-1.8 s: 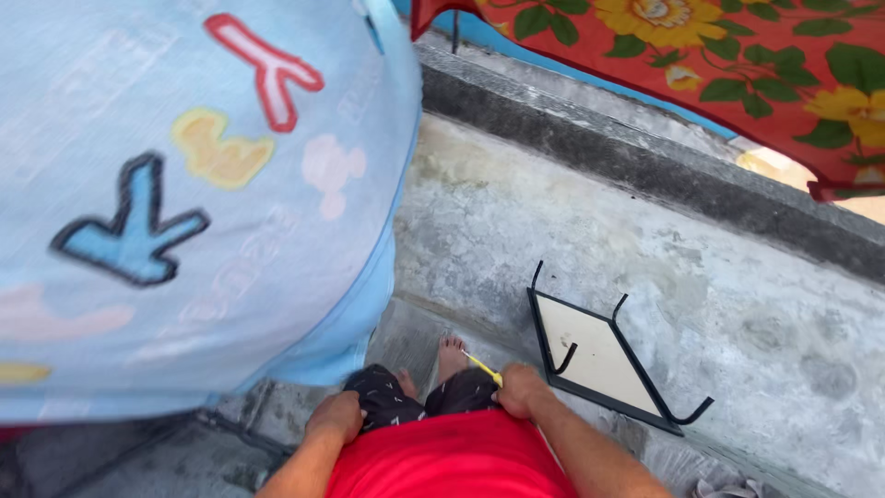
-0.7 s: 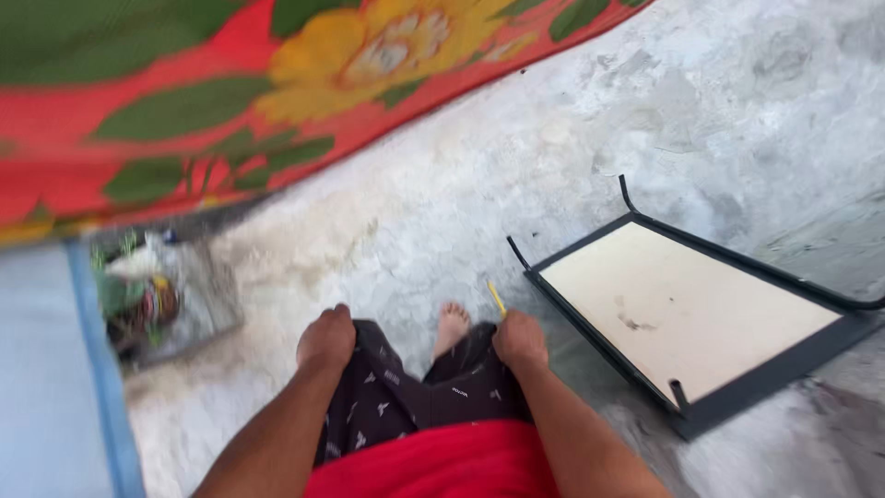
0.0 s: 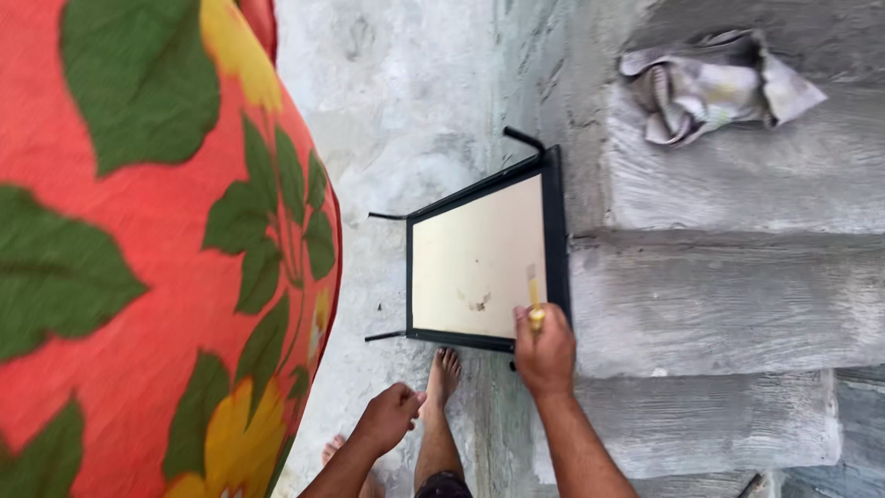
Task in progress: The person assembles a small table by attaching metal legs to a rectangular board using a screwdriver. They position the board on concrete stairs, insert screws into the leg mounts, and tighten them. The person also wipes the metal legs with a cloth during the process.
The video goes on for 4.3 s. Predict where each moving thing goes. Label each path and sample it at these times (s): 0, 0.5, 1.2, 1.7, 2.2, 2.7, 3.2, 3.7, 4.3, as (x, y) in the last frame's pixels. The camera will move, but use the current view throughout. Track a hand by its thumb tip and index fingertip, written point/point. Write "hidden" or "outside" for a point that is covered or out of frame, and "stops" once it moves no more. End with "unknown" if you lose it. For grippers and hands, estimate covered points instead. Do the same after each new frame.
yellow screwdriver: (535, 302) (552, 295) (474, 251) (476, 207) outside outside outside outside (655, 476)
small table board with black metal legs: (481, 260) (484, 238) (439, 224) (404, 217) (592, 158) (871, 460) outside (850, 284) (874, 217)
left hand: (422, 399)/(413, 409) (520, 372)/(504, 356) (435, 321)/(422, 320) (357, 200)/(379, 231) (405, 199)/(430, 190) (634, 260)/(654, 255) (823, 313)/(826, 311) (850, 129)/(859, 130) (869, 121)/(880, 114)
right hand: (522, 314)/(530, 320) (539, 306)/(550, 316) (454, 269)/(479, 266) (446, 244)/(472, 243) (737, 440)/(769, 424) outside outside (617, 431)/(630, 434) (637, 454)/(614, 479)

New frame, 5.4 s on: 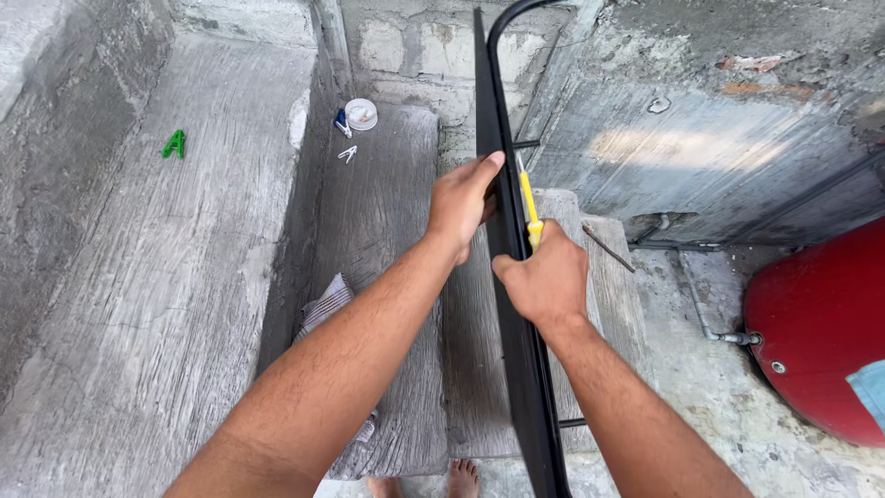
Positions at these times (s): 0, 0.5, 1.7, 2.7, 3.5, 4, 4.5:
yellow screwdriver: (528, 202) (490, 192) (356, 184) (581, 275) (571, 278) (574, 275) (555, 271)
small table board with black metal legs: (512, 263) (497, 281) (428, 295) (454, 303) (435, 289) stops
white and purple plaid cloth: (329, 311) (338, 367) (125, 307) stops
left hand: (498, 156)/(504, 167) (352, 344)/(342, 327) (397, 374)/(405, 338) (348, 363)/(366, 347) (340, 371)/(336, 365) (338, 366)/(337, 364) (340, 359)/(343, 362)
right hand: (502, 259)/(530, 246) (480, 244)/(507, 228) (352, 232)/(390, 214) (543, 285)/(563, 294) (534, 290)/(553, 296) (534, 285)/(555, 290) (528, 284)/(541, 291)

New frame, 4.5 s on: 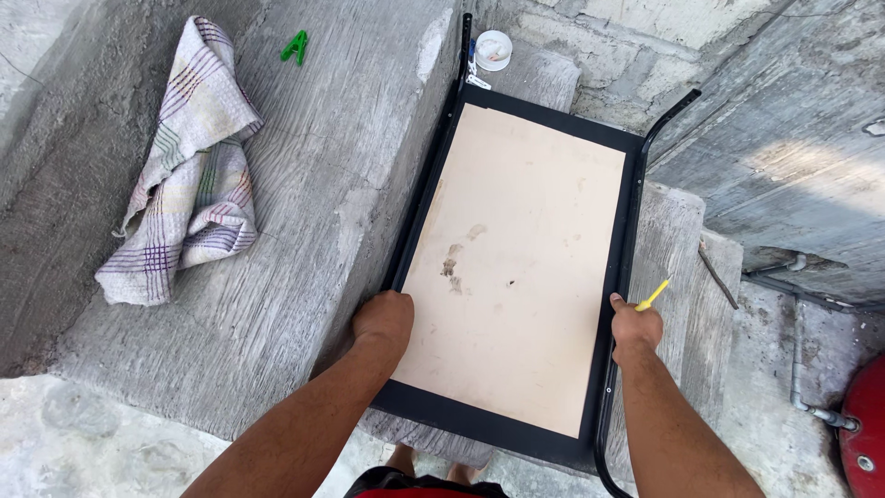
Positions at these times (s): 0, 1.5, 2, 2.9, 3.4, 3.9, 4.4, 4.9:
yellow screwdriver: (653, 295) (349, 292) (342, 290) (336, 289) (341, 289) (337, 294) (343, 293) (333, 299)
small table board with black metal legs: (509, 263) (488, 253) stops
left hand: (392, 313)/(393, 314) (330, 297)/(332, 271) (341, 306)/(329, 274) (335, 305)/(325, 272) (337, 302)/(333, 286) (349, 303)/(327, 292) (346, 309)/(341, 283) (351, 301)/(326, 291)
right hand: (614, 297)/(625, 308) (353, 297)/(348, 272) (353, 296)/(339, 278) (347, 292)/(343, 274) (343, 292)/(347, 282) (337, 307)/(341, 279) (345, 304)/(338, 287) (342, 308)/(336, 292)

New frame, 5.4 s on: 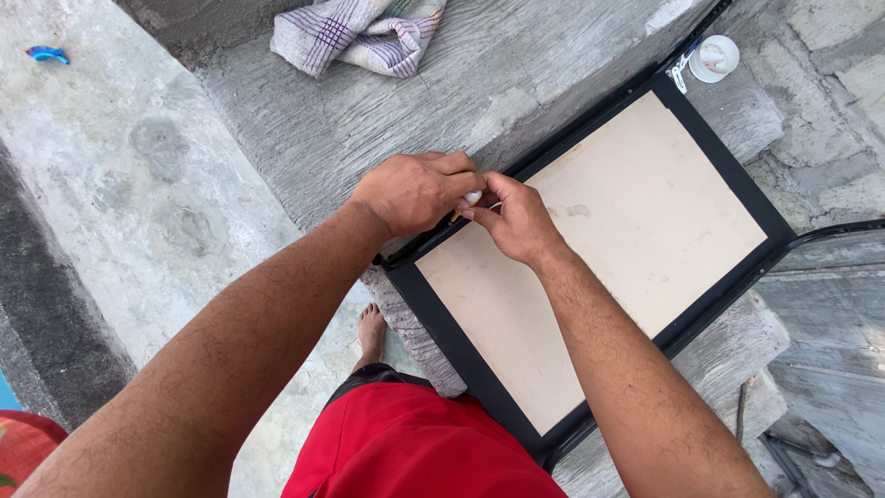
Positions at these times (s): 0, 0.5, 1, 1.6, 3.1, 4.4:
left hand: (465, 206)/(480, 187) (480, 218)/(461, 191) (477, 206)/(470, 180) (473, 206)/(473, 186) (471, 206)/(485, 187) (473, 210)/(470, 178)
right hand: (462, 214)/(471, 197) (470, 213)/(463, 200) (454, 215)/(476, 194) (464, 209)/(479, 180) stops

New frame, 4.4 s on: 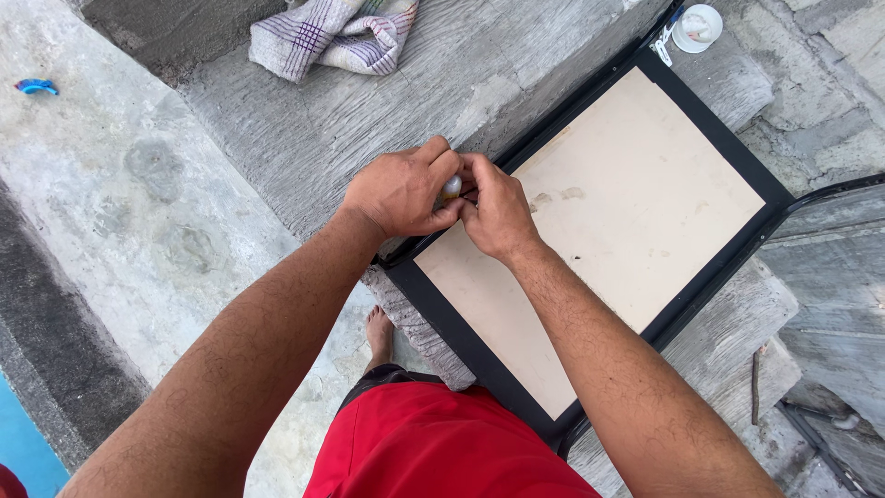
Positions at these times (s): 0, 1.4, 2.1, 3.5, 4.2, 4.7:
yellow screwdriver: (449, 190) (444, 206) (433, 208) (542, 121) (641, 34) (633, 37)
left hand: (457, 203)/(451, 172) (466, 213)/(434, 198) (452, 187)/(429, 187) (550, 107)/(541, 90) (549, 156)/(560, 139) (549, 153)/(563, 137)
right hand: (459, 201)/(457, 171) (437, 226)/(449, 216) (449, 224)/(449, 215) (534, 154)/(548, 141) (639, 33)/(664, 19) (632, 32)/(656, 21)

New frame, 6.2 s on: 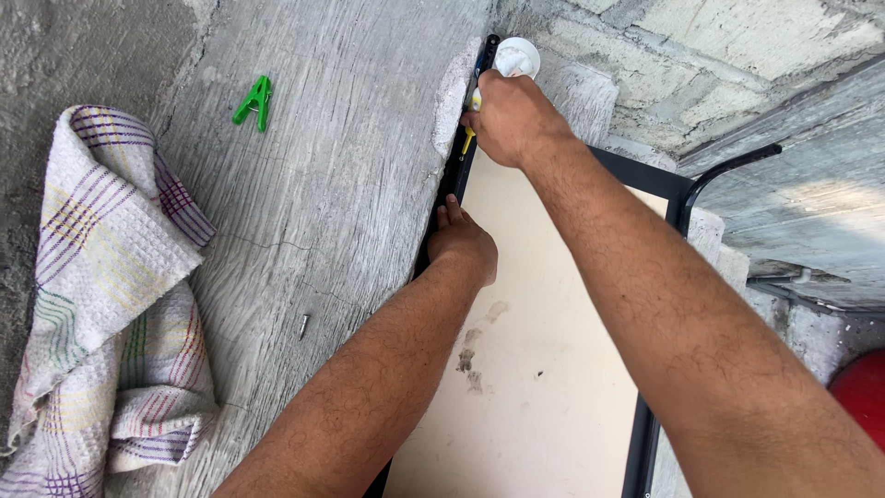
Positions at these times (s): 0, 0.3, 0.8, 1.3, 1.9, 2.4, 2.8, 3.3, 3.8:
yellow screwdriver: (470, 127) (474, 128) (470, 139) (477, 137) (475, 136) (473, 129) (478, 133) (489, 140) (476, 133)
right hand: (467, 121)/(495, 102) (478, 129)/(490, 110) (463, 125)/(497, 124) (473, 114)/(502, 100) (463, 114)/(514, 115) (465, 124)/(512, 88) (484, 139)/(486, 112) (491, 119)/(526, 114) (476, 137)/(503, 112)

